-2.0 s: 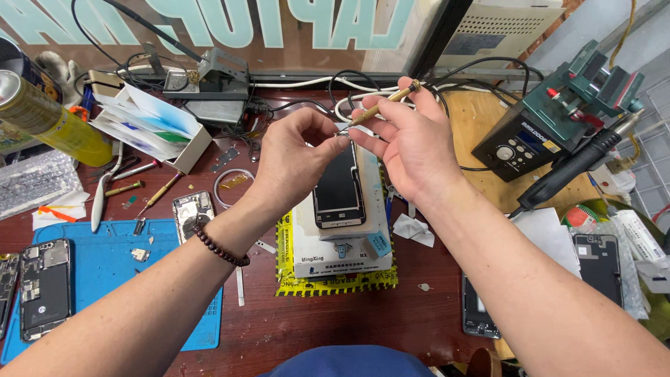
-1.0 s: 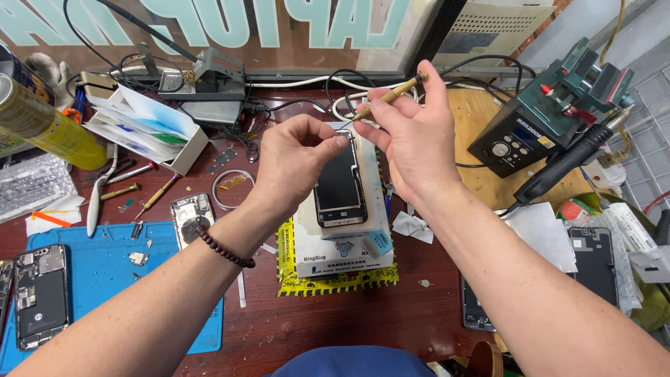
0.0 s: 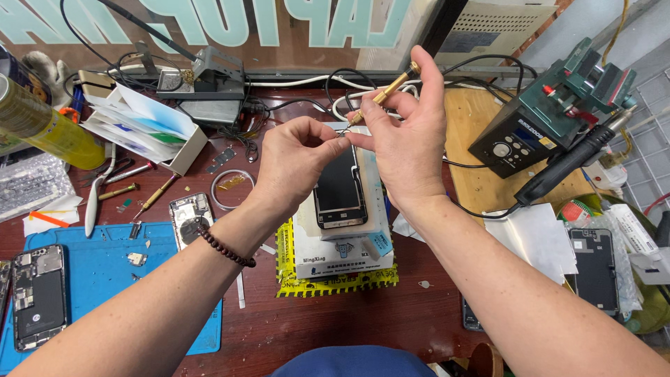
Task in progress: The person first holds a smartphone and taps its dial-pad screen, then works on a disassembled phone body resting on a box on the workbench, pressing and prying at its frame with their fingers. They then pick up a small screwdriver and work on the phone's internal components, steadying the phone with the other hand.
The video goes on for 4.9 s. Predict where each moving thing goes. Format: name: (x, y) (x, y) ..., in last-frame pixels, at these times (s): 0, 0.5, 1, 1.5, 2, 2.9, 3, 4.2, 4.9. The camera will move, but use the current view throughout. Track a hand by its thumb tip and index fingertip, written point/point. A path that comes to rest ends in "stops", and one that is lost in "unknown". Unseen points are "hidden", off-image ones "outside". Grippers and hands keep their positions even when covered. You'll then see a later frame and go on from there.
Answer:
gold precision screwdriver: (382, 96) (382, 98) (363, 92) (350, 98) (351, 100) (349, 102) stops
left hand: (346, 141)/(336, 145) (348, 141)/(336, 144) (310, 139)/(291, 126) (322, 135)/(307, 130) (321, 140)/(301, 130) (320, 140)/(302, 130) (321, 140)/(303, 130) (325, 138)/(306, 129) (315, 139)/(297, 113)
right hand: (367, 99)/(413, 51) (365, 100)/(412, 52) (355, 102)/(385, 45) (342, 108)/(364, 57) (341, 112)/(366, 62) (339, 113)/(362, 64) (339, 113)/(362, 65) (340, 113)/(362, 64) (343, 115)/(368, 69)

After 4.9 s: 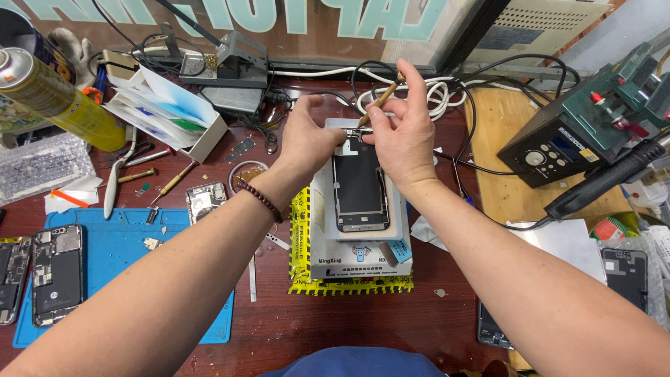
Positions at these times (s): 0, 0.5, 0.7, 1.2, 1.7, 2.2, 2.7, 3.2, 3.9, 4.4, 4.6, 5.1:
gold precision screwdriver: (382, 99) (403, 97) (410, 104) (372, 119) (368, 122) (366, 127) (406, 109) (391, 114) (400, 93) (408, 98) stops
left hand: (338, 132)/(320, 104) (313, 137)/(313, 129) (324, 136)/(320, 124) (340, 137)/(326, 126) (340, 140)/(325, 124) (341, 139)/(323, 124) (317, 144)/(310, 139) (327, 150)/(323, 146) (352, 144)/(344, 132) (373, 137)/(367, 132) (371, 137)/(362, 138) (369, 136)/(361, 139)
right hand: (370, 110)/(402, 62) (392, 105)/(427, 64) (404, 108)/(418, 64) (365, 137)/(364, 88) (362, 133)/(360, 94) (363, 134)/(363, 91) (409, 87)/(400, 99) (381, 109)/(384, 106) (390, 94)/(410, 73) (392, 94)/(436, 70) (390, 95)/(435, 70) (394, 94)/(440, 62)

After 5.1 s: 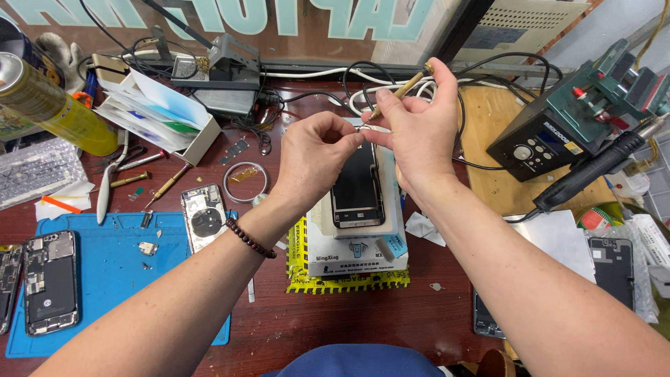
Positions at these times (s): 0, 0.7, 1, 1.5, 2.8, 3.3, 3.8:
gold precision screwdriver: (398, 94) (396, 91) (396, 91) (395, 82) (372, 97) stops
left hand: (360, 135)/(353, 138) (359, 134)/(350, 139) (360, 133)/(350, 139) (328, 131)/(318, 120) (337, 139)/(316, 122) (338, 138)/(318, 123) (338, 137)/(324, 111)
right hand: (383, 93)/(427, 61) (380, 94)/(426, 57) (380, 94)/(426, 57) (378, 87)/(424, 37) (358, 104)/(392, 57) stops

